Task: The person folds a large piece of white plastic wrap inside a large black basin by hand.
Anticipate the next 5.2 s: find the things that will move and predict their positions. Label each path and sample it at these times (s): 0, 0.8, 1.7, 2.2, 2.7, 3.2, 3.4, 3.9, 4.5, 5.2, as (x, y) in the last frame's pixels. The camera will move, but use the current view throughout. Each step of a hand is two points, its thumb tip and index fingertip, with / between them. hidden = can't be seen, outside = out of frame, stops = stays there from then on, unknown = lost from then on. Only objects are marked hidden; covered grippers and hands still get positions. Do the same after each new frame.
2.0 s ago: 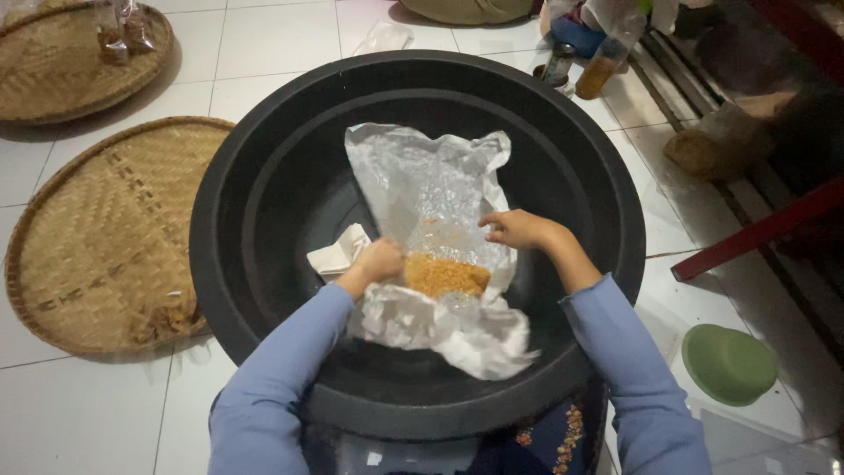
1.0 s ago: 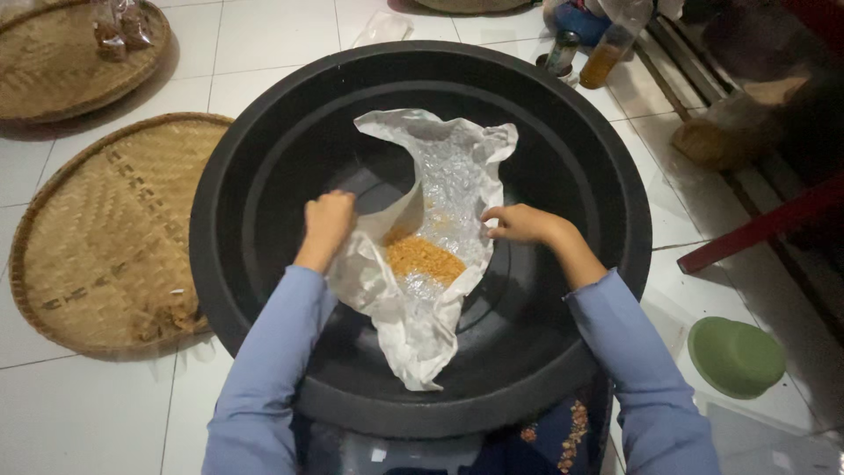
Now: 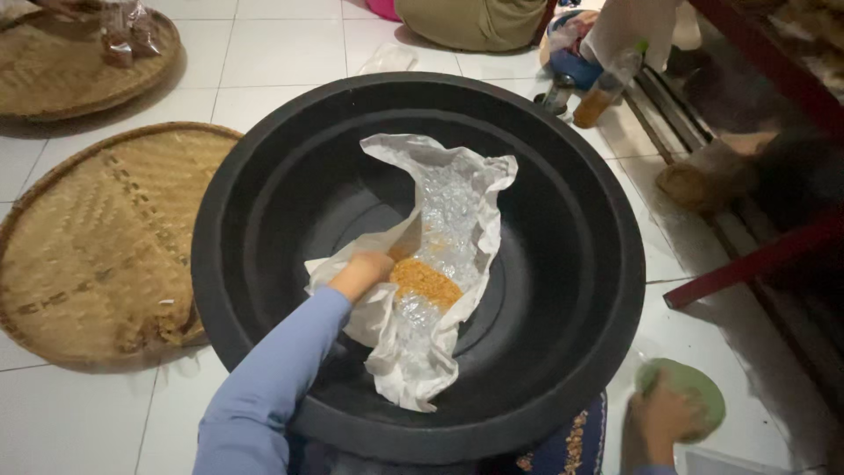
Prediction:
white plastic wrap: (429, 264) (435, 266) (435, 250) (431, 306) (435, 266) (420, 265) (414, 281) (419, 282) (410, 289) (419, 285)
green plastic bowl: (683, 396) (640, 376) (574, 267) (422, 253) (496, 258) (426, 290) (465, 244) (421, 314) (435, 263) (461, 248)
pile of orange crumbs: (425, 282) (437, 286) (436, 296) (436, 296) (436, 296) (424, 331) (425, 323) (442, 326) (428, 328) (428, 328)
left hand: (386, 283)/(384, 275) (401, 291)/(400, 283) (445, 292)/(455, 245) (398, 234)/(390, 228) (375, 254)/(372, 242) (380, 267)/(375, 266) (372, 249)/(366, 245) (391, 256)/(386, 223) (407, 259)/(377, 222) (393, 254)/(382, 240)
right hand: (628, 386)/(663, 365) (616, 367)/(661, 338) (616, 279)/(589, 232) (436, 238)/(434, 217) (485, 257)/(479, 235) (430, 310)/(426, 283) (456, 270)/(452, 238) (417, 332)/(405, 302) (439, 280)/(424, 269) (458, 263)/(446, 240)

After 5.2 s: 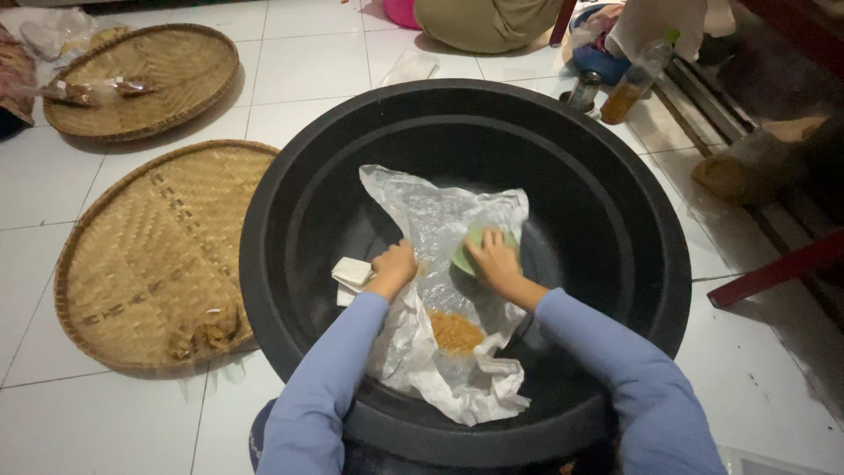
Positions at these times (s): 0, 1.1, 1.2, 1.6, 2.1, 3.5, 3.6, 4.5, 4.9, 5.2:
white plastic wrap: (442, 290) (445, 297) (445, 291) (442, 286) (445, 269) (433, 263) (432, 262) (411, 269) (418, 261) (415, 254)
green plastic bowl: (483, 252) (481, 232) (479, 234) (485, 239) (493, 267) (492, 274) (490, 274) (456, 243) (475, 267) (476, 274)
pile of orange crumbs: (455, 332) (459, 336) (455, 331) (445, 318) (440, 299) (473, 305) (472, 305) (446, 301) stops
left hand: (414, 261)/(403, 247) (424, 214)/(423, 212) (430, 222)/(434, 216) (417, 224)/(424, 226) (386, 266)/(373, 241) (357, 248)/(354, 246) (353, 249)/(352, 247) (381, 234)/(371, 224) (505, 347)/(492, 320) (466, 336)/(478, 329)
right hand: (480, 267)/(467, 244) (481, 260)/(479, 215) (479, 263)/(477, 219) (482, 266)/(489, 227) (480, 270)/(493, 236) (496, 261)/(515, 245) (502, 265)/(510, 259) (488, 244)/(481, 228) (495, 252)/(494, 233) (494, 255)/(490, 236)

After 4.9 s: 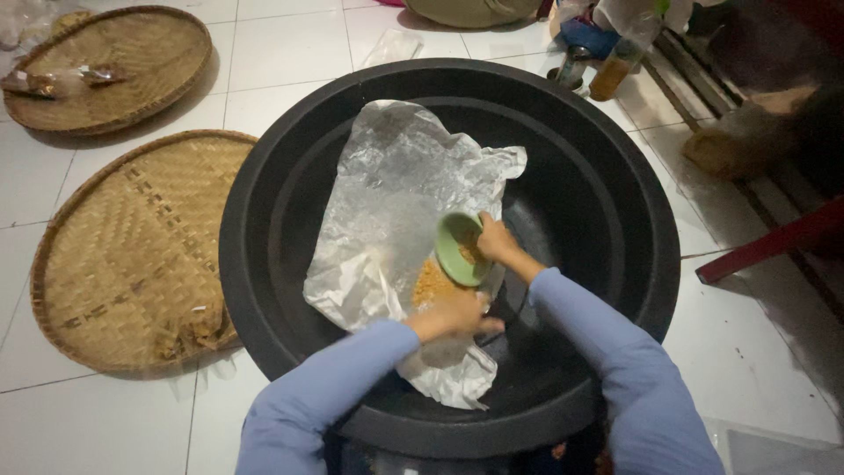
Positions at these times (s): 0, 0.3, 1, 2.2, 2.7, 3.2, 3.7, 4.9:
white plastic wrap: (406, 244) (404, 238) (432, 224) (446, 217) (432, 217) (430, 223) (477, 218) (394, 234)
green plastic bowl: (464, 248) (465, 255) (459, 263) (452, 261) (443, 258) (449, 267) (453, 270) (445, 240)
pile of orange crumbs: (430, 282) (430, 282) (468, 273) (423, 268) (402, 263) (402, 268) (455, 263) (440, 252)
left hand: (495, 327)/(482, 301) (457, 317)/(469, 310) (379, 270)/(373, 268) (383, 205)/(383, 213) (365, 223)/(333, 213) (346, 224)/(327, 221) (431, 234)/(435, 221) (326, 205)/(297, 194)
right hand: (484, 233)/(482, 213) (483, 235)/(478, 216) (471, 253)/(468, 236) (452, 238)/(471, 239) (445, 245)/(451, 241) (455, 241)/(462, 248) (457, 234)/(449, 244) (472, 235)/(462, 220)

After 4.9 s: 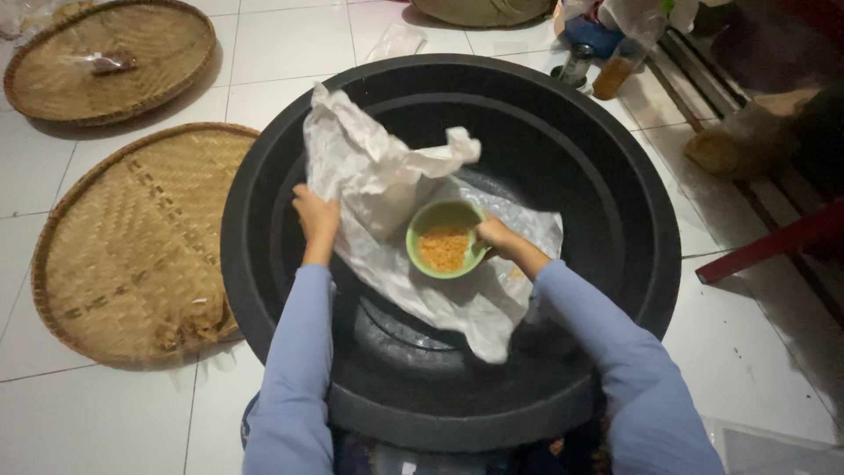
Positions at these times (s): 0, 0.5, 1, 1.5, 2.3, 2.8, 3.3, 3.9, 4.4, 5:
white plastic wrap: (396, 231) (412, 223) (416, 212) (418, 223) (427, 223) (439, 220) (432, 217) (403, 201) (398, 228) (401, 229)
green plastic bowl: (447, 237) (472, 226) (475, 248) (469, 267) (435, 273) (441, 275) (437, 268) (433, 233) (449, 233) (450, 230)
pile of orange crumbs: (443, 248) (472, 232) (475, 254) (474, 272) (438, 279) (441, 281) (440, 273) (423, 239) (451, 242) (451, 239)
left hand: (329, 199)/(301, 188) (468, 360)/(469, 342) (329, 255)/(320, 250) (337, 235)/(333, 231) (349, 221)/(336, 211) (392, 221)/(390, 223) (393, 217)/(392, 215) (353, 228)/(353, 229) (446, 365)/(440, 358) (447, 382)/(445, 382)
right hand: (474, 233)/(465, 218) (495, 222)/(493, 205) (497, 246)/(491, 224) (486, 250)/(481, 239) (442, 263)/(452, 244) (442, 259)/(461, 241) (458, 251)/(461, 246) (464, 236)/(456, 213) (477, 232)/(478, 216) (477, 228)/(478, 215)

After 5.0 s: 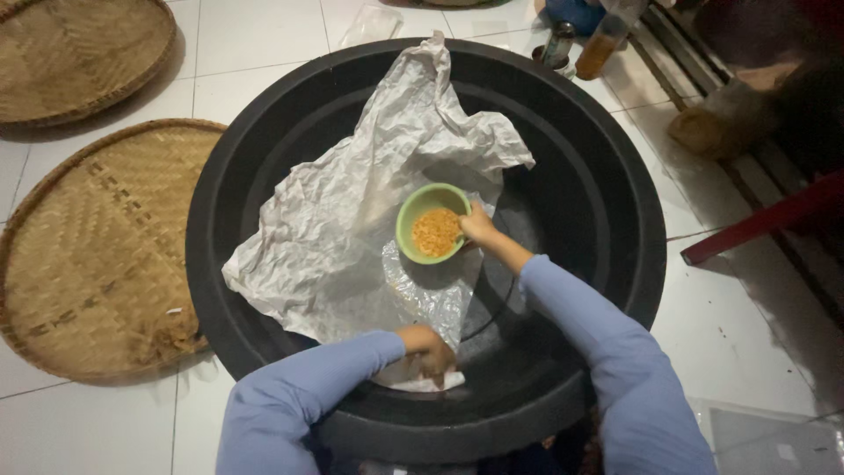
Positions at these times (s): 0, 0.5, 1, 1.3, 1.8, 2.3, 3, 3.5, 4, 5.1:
white plastic wrap: (382, 224) (379, 195) (395, 219) (407, 232) (392, 225) (402, 223) (403, 225) (413, 209) (390, 196) (399, 213)
green plastic bowl: (434, 223) (435, 219) (425, 292) (393, 341) (420, 250) (441, 247) (436, 250) (429, 257) (418, 233) (473, 305)
pile of orange crumbs: (435, 232) (436, 227) (432, 300) (399, 349) (426, 256) (445, 252) (440, 257) (430, 263) (414, 240) (475, 311)
left hand: (434, 380)/(433, 379) (378, 245)/(376, 245) (284, 230)/(282, 230) (310, 223)/(304, 198) (280, 239)/(276, 241) (295, 201)/(285, 199) (285, 230)/(283, 229) (358, 196)/(368, 192) (305, 189)/(304, 195) (303, 196)/(302, 201)
right hand: (461, 220)/(462, 206) (464, 215)/(465, 200) (449, 288)/(438, 284) (420, 328)/(404, 308) (443, 240)/(444, 222) (462, 239)/(468, 219) (449, 246)/(460, 215) (450, 247)/(454, 227) (451, 232)/(449, 217) (481, 259)/(472, 257)

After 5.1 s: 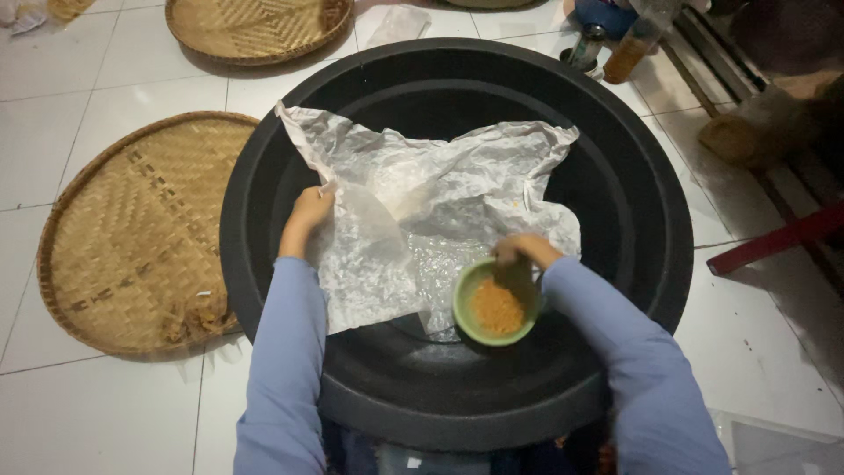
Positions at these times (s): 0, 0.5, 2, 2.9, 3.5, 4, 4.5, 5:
white plastic wrap: (422, 211) (414, 192) (486, 117) (477, 141) (464, 161) (465, 178) (460, 185) (496, 181)
green plastic bowl: (496, 302) (486, 328) stops
round woven bamboo tray: (148, 234) (148, 234) (150, 233) (136, 328) (70, 238) (64, 134) stops
pile of orange crumbs: (497, 307) (481, 336) stops
left hand: (330, 191)/(329, 197) (303, 170)/(318, 165) (266, 345)/(245, 315) (230, 364)/(206, 359) (193, 302)/(167, 292) (297, 157)/(292, 136) (354, 173)/(331, 166) (351, 169)/(372, 178)
right hand: (503, 258)/(494, 256) (447, 294)/(454, 285) (580, 184)/(581, 181) (568, 197)/(571, 190) (552, 212)/(553, 205) (538, 212)/(538, 206) (548, 195)/(539, 197) (629, 141)/(625, 134)

